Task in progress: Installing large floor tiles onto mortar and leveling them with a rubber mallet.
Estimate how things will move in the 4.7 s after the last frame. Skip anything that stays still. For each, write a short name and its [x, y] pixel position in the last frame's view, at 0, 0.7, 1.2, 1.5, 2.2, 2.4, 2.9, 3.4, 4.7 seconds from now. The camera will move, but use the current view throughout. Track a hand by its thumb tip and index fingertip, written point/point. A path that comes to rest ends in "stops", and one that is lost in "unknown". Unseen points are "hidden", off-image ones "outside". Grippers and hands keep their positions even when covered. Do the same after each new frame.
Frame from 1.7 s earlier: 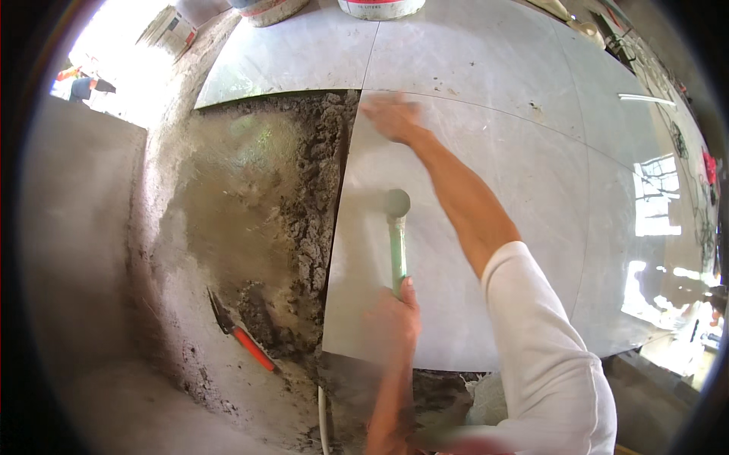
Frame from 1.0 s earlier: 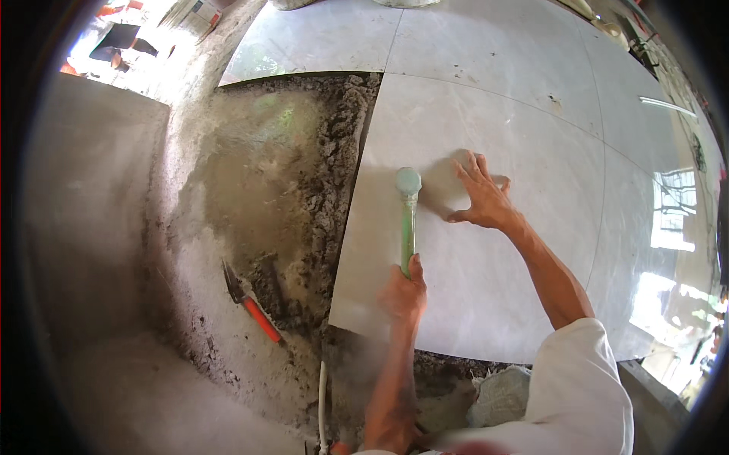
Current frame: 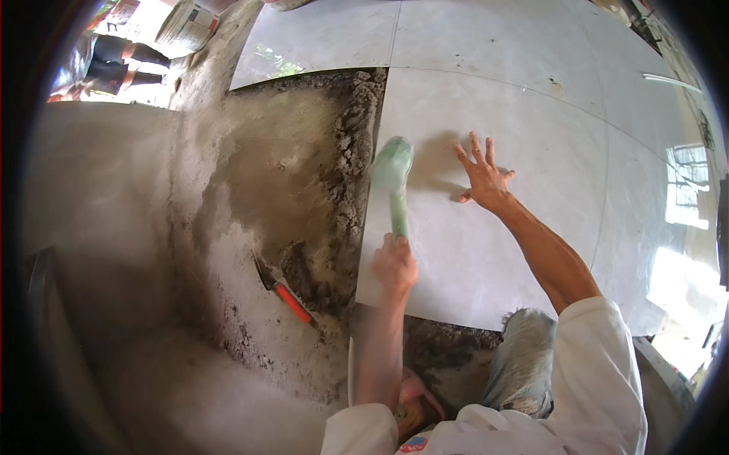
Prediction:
green rubber mallet: [398, 196] [397, 142] [401, 142] [399, 175] [370, 312] [379, 302] [307, 316] [376, 298] [354, 272]
left hand: [406, 230]/[399, 237] [399, 190]/[398, 209] [401, 181]/[401, 202] [393, 215]/[392, 233] [376, 327]/[377, 328] [375, 338]/[379, 343] [339, 367]/[332, 366] [367, 334]/[357, 336] [359, 307]/[349, 304]
right hand: [467, 203]/[455, 145] [466, 201]/[460, 140] [468, 201]/[462, 140] [465, 202]/[462, 142] [471, 188]/[460, 136] [472, 185]/[463, 136] [448, 206]/[448, 156] [434, 267]/[443, 208] [551, 289]/[576, 296]

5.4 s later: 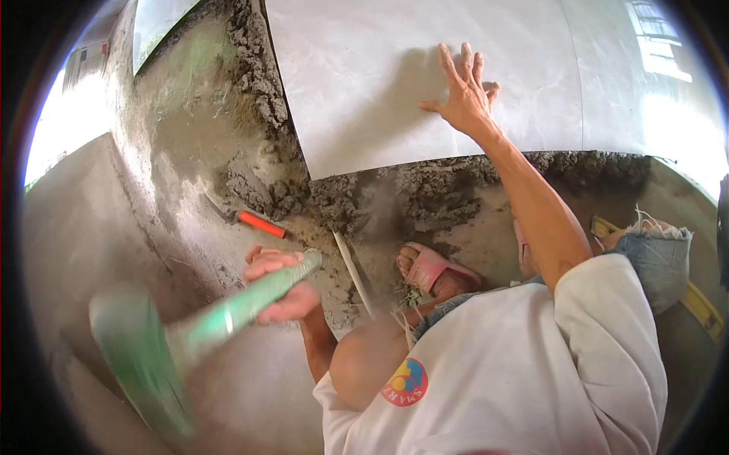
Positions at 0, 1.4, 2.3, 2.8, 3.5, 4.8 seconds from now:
green rubber mallet: [196, 333] [306, 155] [305, 153] [319, 201] [344, 152] [374, 93]
left hand: [265, 279]/[287, 250] [315, 194]/[312, 194] [314, 188]/[316, 196] [330, 217]/[332, 212] [343, 200]/[343, 208] [373, 131]/[360, 143]

